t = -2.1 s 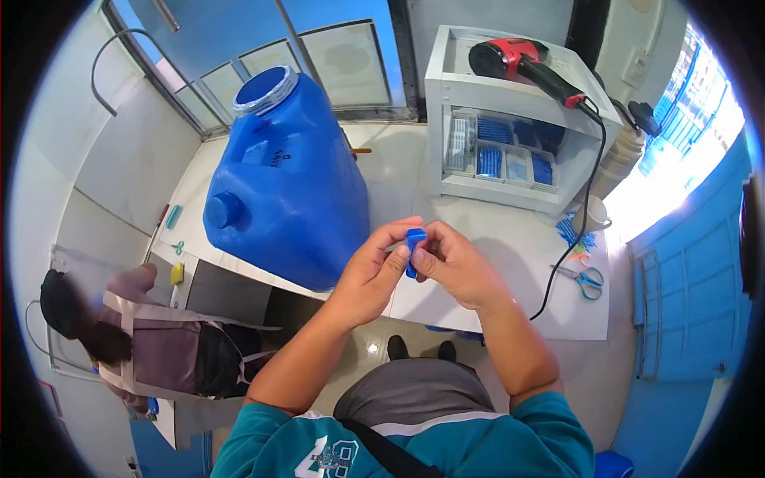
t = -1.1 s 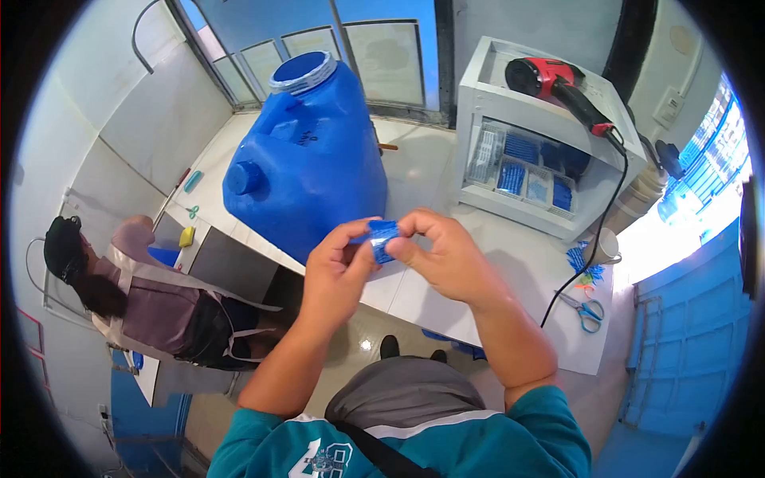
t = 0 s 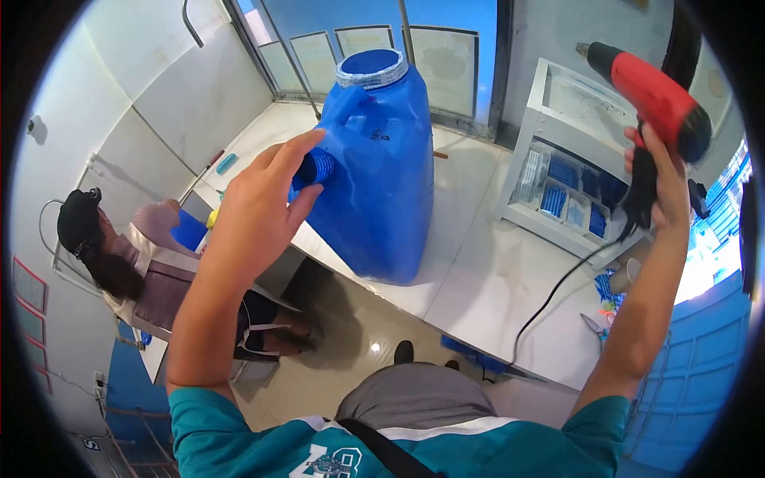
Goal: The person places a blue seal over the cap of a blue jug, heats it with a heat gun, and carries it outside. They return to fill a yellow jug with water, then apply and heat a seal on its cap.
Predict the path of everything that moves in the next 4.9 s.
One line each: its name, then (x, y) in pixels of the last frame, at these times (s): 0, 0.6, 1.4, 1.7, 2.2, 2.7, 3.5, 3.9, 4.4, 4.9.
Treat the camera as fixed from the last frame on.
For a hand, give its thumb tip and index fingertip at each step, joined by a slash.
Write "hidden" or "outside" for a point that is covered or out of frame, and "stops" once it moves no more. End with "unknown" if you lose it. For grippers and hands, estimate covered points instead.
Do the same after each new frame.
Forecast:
blue rectangular jug: (371, 167) (371, 167) (371, 167) (371, 167) (371, 167) (371, 167) (374, 171) (388, 236) (336, 390) (387, 430)
red and black heat gun: (649, 108) (597, 227) (511, 259) (492, 262) (510, 242) (516, 237) (592, 107) (612, 114) stops
left hand: (319, 187)/(318, 138) (319, 195)/(325, 132) (321, 194)/(295, 113) (311, 202)/(268, 120) (341, 211)/(300, 96) (319, 183)/(311, 121) (361, 107)/(352, 115) (335, 184)/(323, 184) (275, 433)/(265, 422) (372, 436)/(369, 419)
right hand: (643, 126)/(636, 125) (598, 296)/(588, 244) (535, 304)/(530, 268) (511, 304)/(507, 269) (514, 308)/(514, 259) (533, 304)/(515, 255) (599, 113)/(608, 90) (419, 351)/(414, 351) (360, 415)/(366, 373) (518, 465)/(522, 461)

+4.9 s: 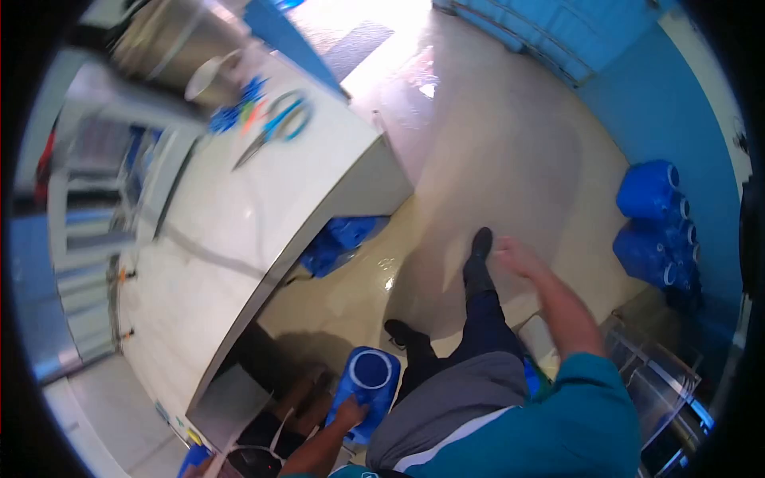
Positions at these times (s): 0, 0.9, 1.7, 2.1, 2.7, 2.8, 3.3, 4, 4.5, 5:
blue rectangular jug: (365, 392) (505, 50) (485, 38) (482, 53) (443, 14) (434, 6) outside (423, 7) outside outside
left hand: (369, 405)/(356, 397) (481, 86)/(466, 81) (366, 24)/(350, 31) (340, 12)/(330, 21) outside outside outside outside outside outside/(247, 4)
right hand: (495, 255)/(497, 242) (582, 219)/(583, 216) (491, 35)/(497, 37) (484, 45)/(489, 51) (440, 6)/(445, 7) outside outside outside outside outside

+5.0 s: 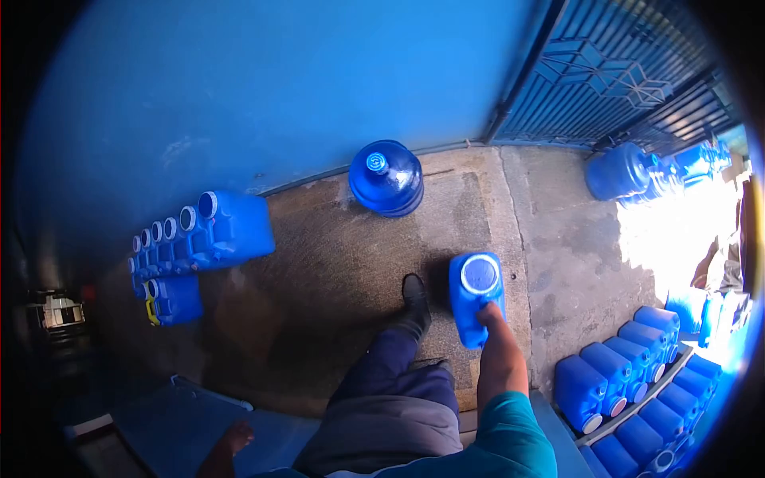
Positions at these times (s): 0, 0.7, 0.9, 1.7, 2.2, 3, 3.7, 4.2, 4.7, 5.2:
blue rectangular jug: (476, 296) (448, 173) stops
left hand: (253, 432)/(250, 427) (295, 378)/(291, 370) (310, 380)/(304, 368) (342, 422)/(339, 413) (326, 391)/(319, 394) (335, 366)/(334, 355) (324, 391)/(321, 394) (345, 385)/(342, 369) (352, 384)/(350, 370) (355, 388)/(353, 372)
right hand: (477, 313)/(483, 311) (495, 318)/(507, 309) (499, 359)/(509, 348) (533, 378)/(529, 380) (525, 402)/(518, 399) (504, 433)/(506, 429) (500, 428)/(502, 425) (500, 437)/(502, 433) (500, 437)/(502, 433) (505, 434)/(507, 429)

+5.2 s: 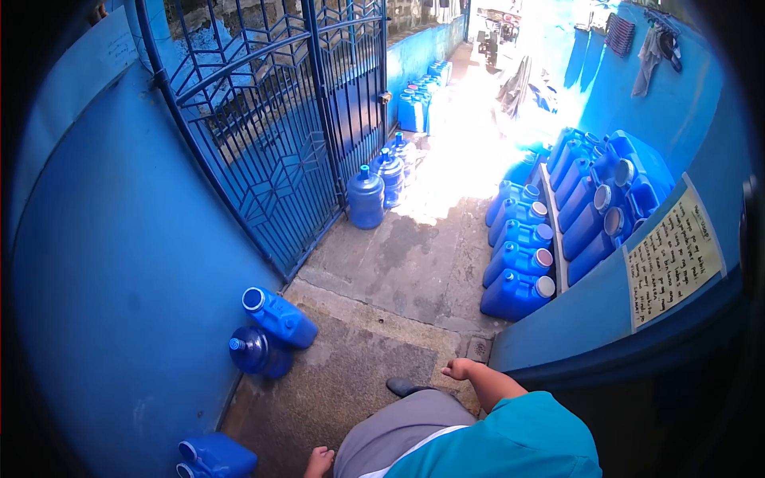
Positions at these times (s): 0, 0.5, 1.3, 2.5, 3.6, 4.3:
left hand: (336, 448)/(329, 445) (333, 450)/(324, 447) (328, 468)/(324, 465) outside/(336, 475) (345, 474)/(337, 476) outside
right hand: (439, 371)/(447, 369) (439, 376)/(447, 373) (421, 385)/(429, 382) (391, 358)/(399, 353) (402, 349)/(409, 345) (362, 337)/(368, 332)

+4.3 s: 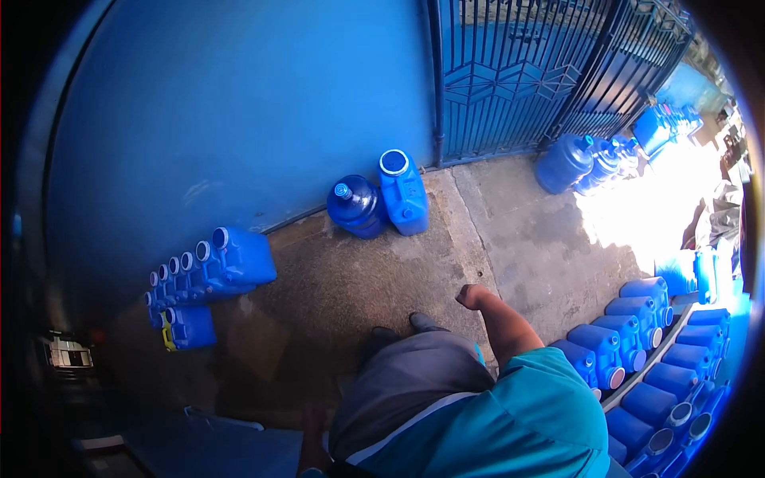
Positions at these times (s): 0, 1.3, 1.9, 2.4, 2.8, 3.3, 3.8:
left hand: (327, 405)/(321, 404) (376, 467)/(374, 469) (464, 460)/(465, 457) outside outside outside outside
right hand: (455, 298)/(463, 296) (424, 319)/(429, 310) (337, 374)/(339, 363) outside outside outside outside

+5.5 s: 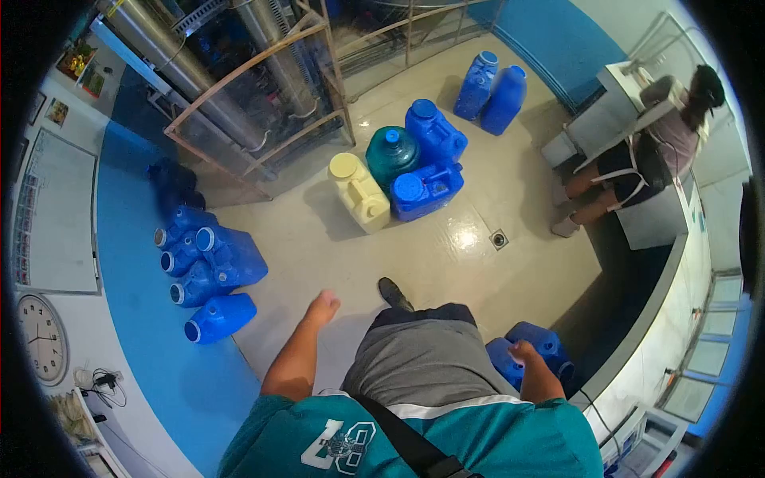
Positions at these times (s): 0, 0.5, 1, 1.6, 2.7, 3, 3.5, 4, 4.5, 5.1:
yellow jug: (360, 194) (360, 194) (360, 194) (360, 194) (561, 163) (642, 253) (677, 291) (675, 331) (703, 318) (711, 327)
large yellow screw cap: (343, 166) (343, 166) (343, 166) (343, 166) (552, 268) (597, 326) (648, 362) (622, 391) (615, 400) (610, 414)
left hand: (339, 303)/(332, 295) (301, 327)/(299, 319) (328, 337)/(323, 338) (311, 327)/(307, 326) (635, 257)/(629, 237) (684, 338)/(684, 321) (692, 359)/(700, 356) (665, 396)/(668, 401) (669, 388)/(672, 393) unknown
right hand: (506, 350)/(512, 354) (411, 197)/(415, 196) (372, 194)/(377, 193) (354, 191)/(351, 188) (627, 262)/(646, 251) (680, 344)/(691, 342) (680, 377)/(686, 395) (649, 413)/(645, 394) (636, 403)/(630, 429) (638, 431)/(630, 431)

